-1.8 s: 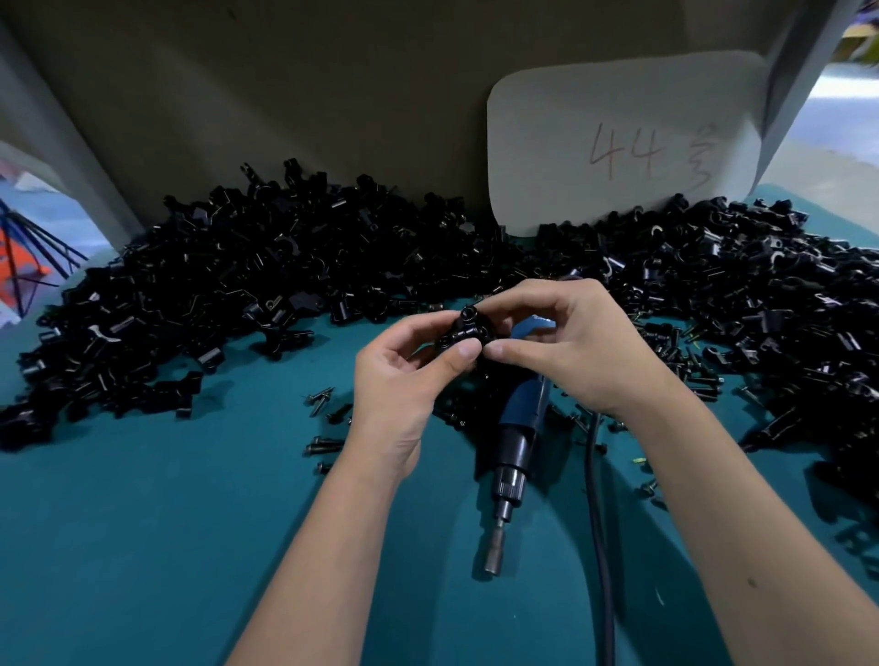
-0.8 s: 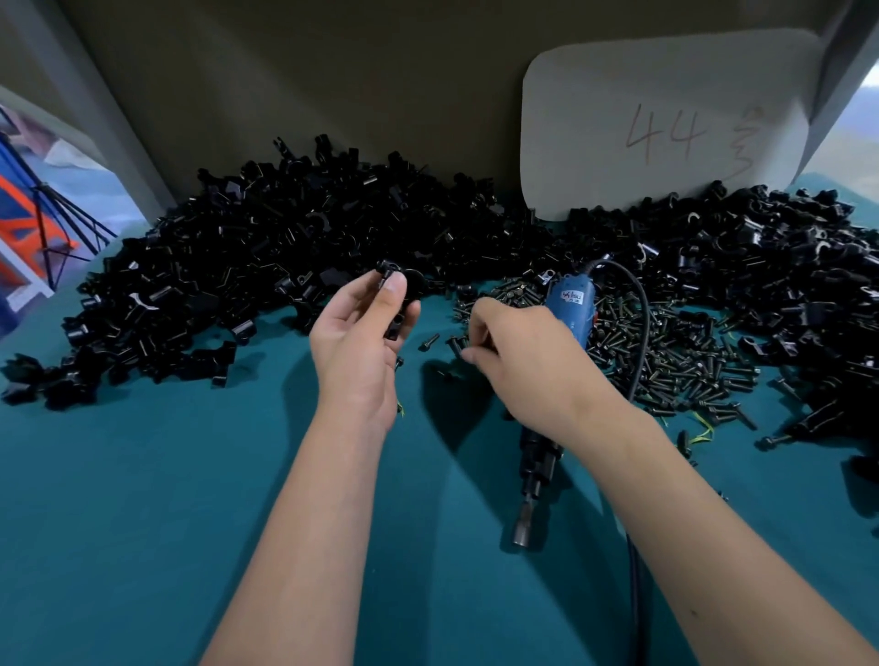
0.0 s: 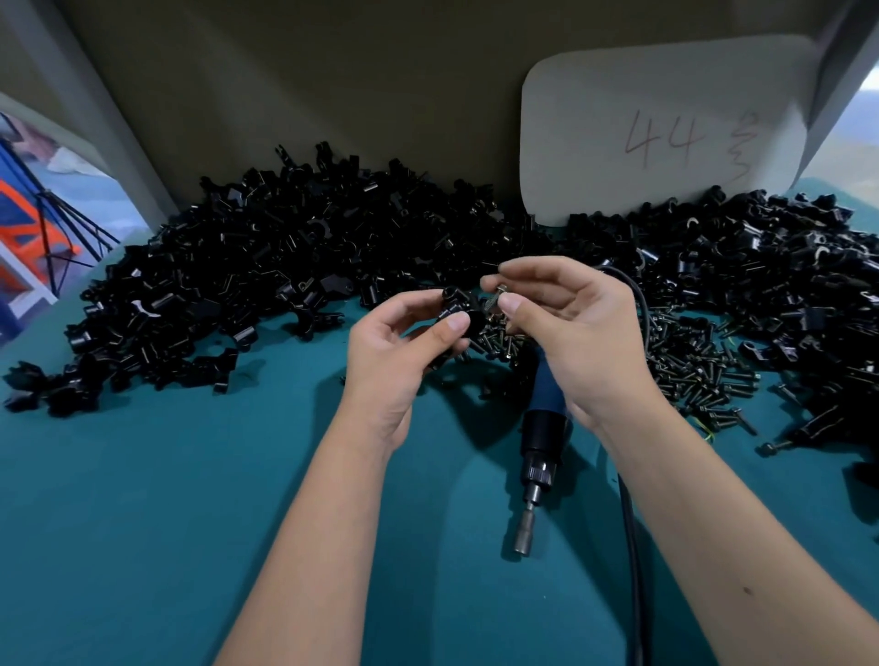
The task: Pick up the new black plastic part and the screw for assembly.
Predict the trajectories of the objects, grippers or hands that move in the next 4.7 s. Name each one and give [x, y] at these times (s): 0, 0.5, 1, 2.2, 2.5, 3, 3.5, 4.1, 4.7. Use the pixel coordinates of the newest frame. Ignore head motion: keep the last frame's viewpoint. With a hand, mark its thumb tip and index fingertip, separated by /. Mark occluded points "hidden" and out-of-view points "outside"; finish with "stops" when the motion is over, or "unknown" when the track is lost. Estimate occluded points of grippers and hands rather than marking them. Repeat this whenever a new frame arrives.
black plastic clamp: [461, 312] [374, 299] [353, 304] [456, 325] [444, 340] [350, 316] [442, 317] [467, 320] [454, 336]
dark metal screw: hidden hidden [452, 370] [465, 308] [441, 322] [343, 287] [435, 296] [454, 292] hidden
dark metal screw: hidden hidden hidden hidden hidden hidden [489, 305] [484, 297] [462, 307]
left hand: [464, 322]/[451, 300] [384, 294]/[368, 283] [366, 295]/[351, 284] [462, 339]/[453, 314] [450, 350]/[441, 321] [350, 300]/[350, 301] [461, 332]/[449, 315] [482, 328]/[476, 313] [453, 308]/[465, 310]
right hand: [502, 303]/[505, 273] [484, 345]/[474, 320] [463, 372]/[441, 356] [477, 315]/[472, 307] [445, 296]/[467, 332] [421, 369]/[414, 369] [490, 279]/[503, 297] [487, 295]/[483, 303] [474, 309]/[454, 304]

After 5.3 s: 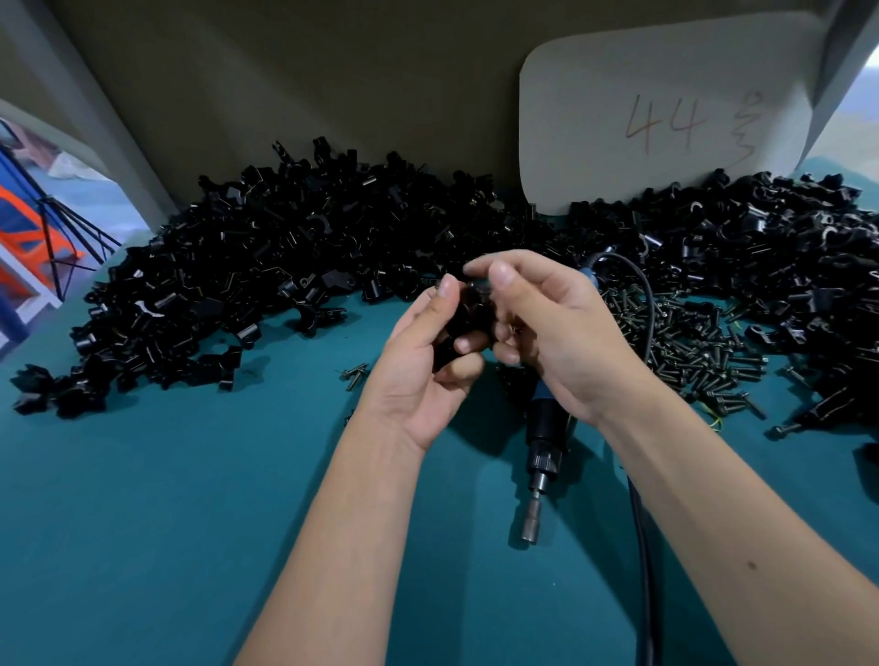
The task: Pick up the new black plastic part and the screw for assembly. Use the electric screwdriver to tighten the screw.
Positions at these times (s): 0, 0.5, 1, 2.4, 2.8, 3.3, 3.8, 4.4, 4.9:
blue electric screwdriver: [548, 395] [548, 395] [548, 395] [548, 395] [618, 284] [672, 261] [732, 248] [738, 242] [731, 248]
black plastic clamp: [464, 317] [462, 307] [484, 314] [451, 341] [442, 339] [462, 343] [472, 340] stops
left hand: [461, 285]/[475, 294] [483, 311]/[464, 288] [491, 308]/[495, 295] [451, 299]/[472, 326] [443, 304]/[453, 333] [458, 318]/[455, 333] [491, 332]/[481, 351] [493, 337]/[486, 354] [499, 338]/[487, 355]
right hand: [485, 279]/[473, 291] [481, 292]/[473, 287] [495, 278]/[511, 329] [515, 327]/[601, 301] [620, 199]/[601, 254] [691, 178]/[676, 206] [735, 146]/[771, 166] [705, 181]/[747, 182] [690, 183]/[732, 172]

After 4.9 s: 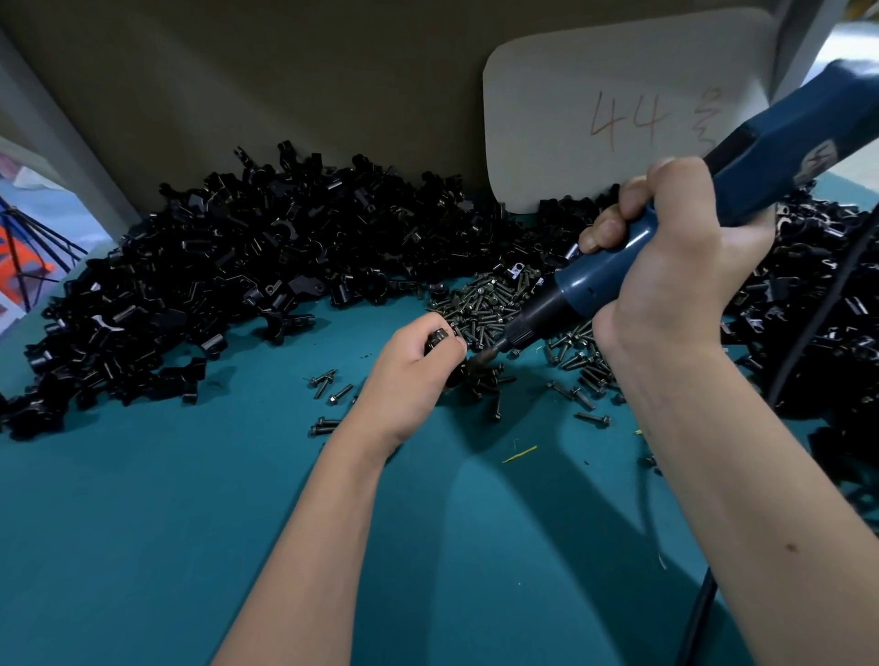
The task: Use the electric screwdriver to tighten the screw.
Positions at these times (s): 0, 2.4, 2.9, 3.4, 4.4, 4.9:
blue electric screwdriver: [640, 250] [638, 280] [640, 281] [642, 282] [621, 304] [614, 304]
black plastic clamp: [439, 345] [367, 334] [437, 350] [446, 350] [440, 356] [435, 358]
left hand: [463, 340]/[453, 357] [382, 323]/[377, 345] [463, 348]/[429, 359] [468, 362]/[433, 366] [450, 362]/[427, 365] [451, 358]/[420, 374]
right hand: [636, 181]/[676, 169] [664, 193]/[683, 217] unknown

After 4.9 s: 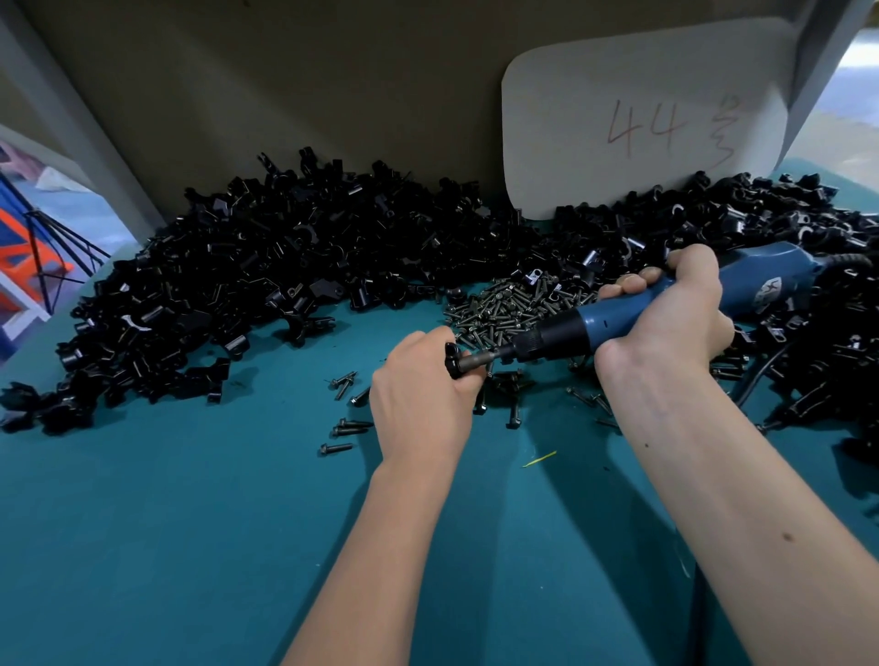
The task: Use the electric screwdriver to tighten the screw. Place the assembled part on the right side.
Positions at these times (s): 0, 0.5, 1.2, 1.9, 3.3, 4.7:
blue electric screwdriver: [637, 310] [633, 309] [633, 300] [635, 288] [555, 375] [555, 375]
black plastic clamp: [455, 361] [453, 364] [448, 361] [384, 346] [732, 340] hidden
left hand: [470, 362]/[441, 377] [470, 365]/[441, 379] [457, 361]/[440, 377] [381, 302]/[394, 341] [717, 262]/[753, 299] [666, 324]/[689, 328]
right hand: [646, 262]/[663, 275] [644, 257]/[662, 271] [650, 249]/[672, 261] [614, 185]/[622, 213] [742, 290]/[730, 292] [690, 314]/[696, 294]

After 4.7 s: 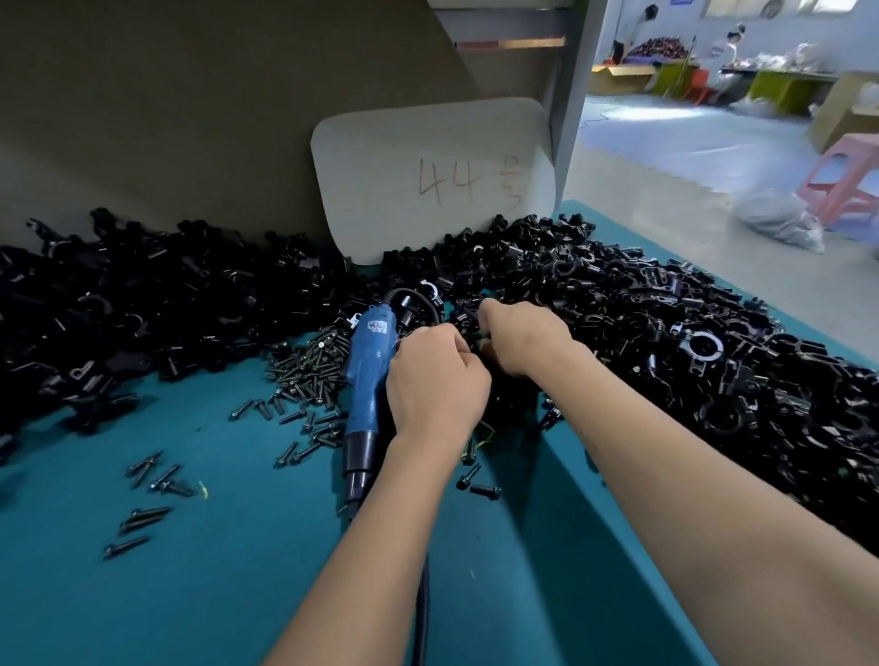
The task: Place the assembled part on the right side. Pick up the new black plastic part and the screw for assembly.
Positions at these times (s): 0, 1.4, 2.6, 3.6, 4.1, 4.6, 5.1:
black plastic clamp body: hidden [199, 398] [252, 392] [237, 395] [245, 390] [120, 396] [119, 392]
small black plastic clamp cap: hidden [279, 324] [277, 345] [255, 368] [257, 365] [137, 377] [134, 373]
left hand: [454, 355]/[472, 355] [171, 371]/[224, 358] [268, 390]/[278, 361] [241, 374]/[254, 359] [235, 372]/[248, 362] [113, 380]/[116, 389] [107, 375]/[116, 384]
right hand: [487, 340]/[491, 321] [276, 339]/[284, 316] [286, 365]/[275, 329] [268, 381]/[244, 350] [271, 373]/[271, 345] [289, 384]/[281, 389] [292, 405]/[272, 416]

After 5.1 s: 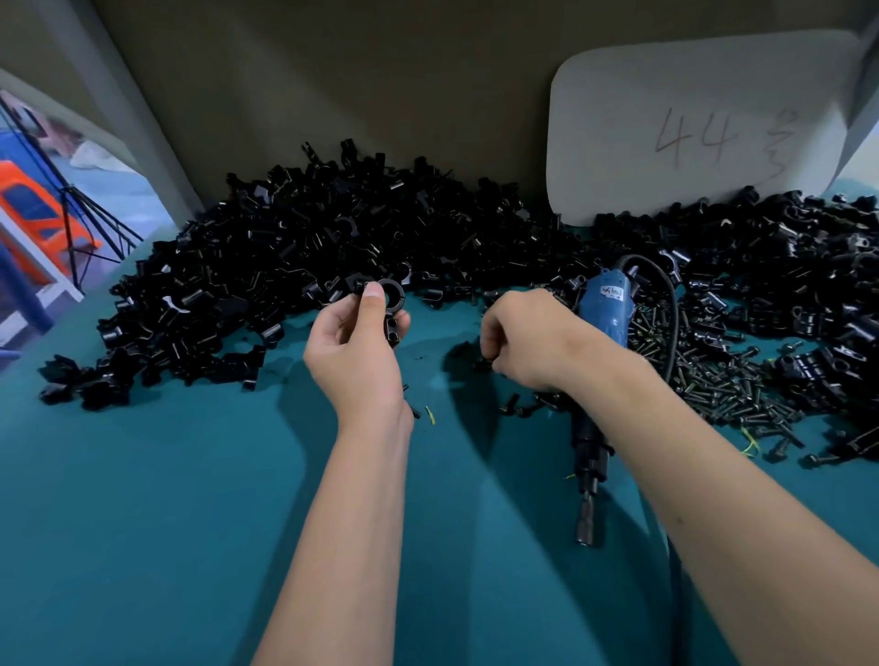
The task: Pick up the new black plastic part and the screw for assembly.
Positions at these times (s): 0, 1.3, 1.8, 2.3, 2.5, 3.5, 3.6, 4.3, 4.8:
black plastic clamp body: [379, 308] [373, 310] [476, 341] [481, 351] [475, 352] [413, 314] [412, 315] [466, 333] [481, 336]
small black plastic clamp cap: [393, 293] [390, 290] [499, 326] [507, 338] [502, 338] [432, 304] [431, 303] [487, 325] [499, 327]
dark metal screw: hidden [487, 336] [498, 303] [494, 313] [491, 316] [411, 279] [410, 278] hidden hidden
left hand: [374, 290]/[378, 300] [376, 288]/[380, 290] [487, 331]/[486, 322] [499, 330]/[499, 328] [487, 332]/[490, 329] [435, 307]/[423, 305] [435, 306]/[421, 305] [490, 346]/[465, 314] [506, 356]/[484, 330]
right hand: [509, 356]/[492, 362] [486, 320]/[489, 323] [509, 296]/[516, 302] [503, 301]/[510, 310] [504, 302]/[506, 328] [576, 314]/[538, 309] [538, 343]/[514, 340] [513, 318]/[510, 326] [509, 328]/[519, 307]

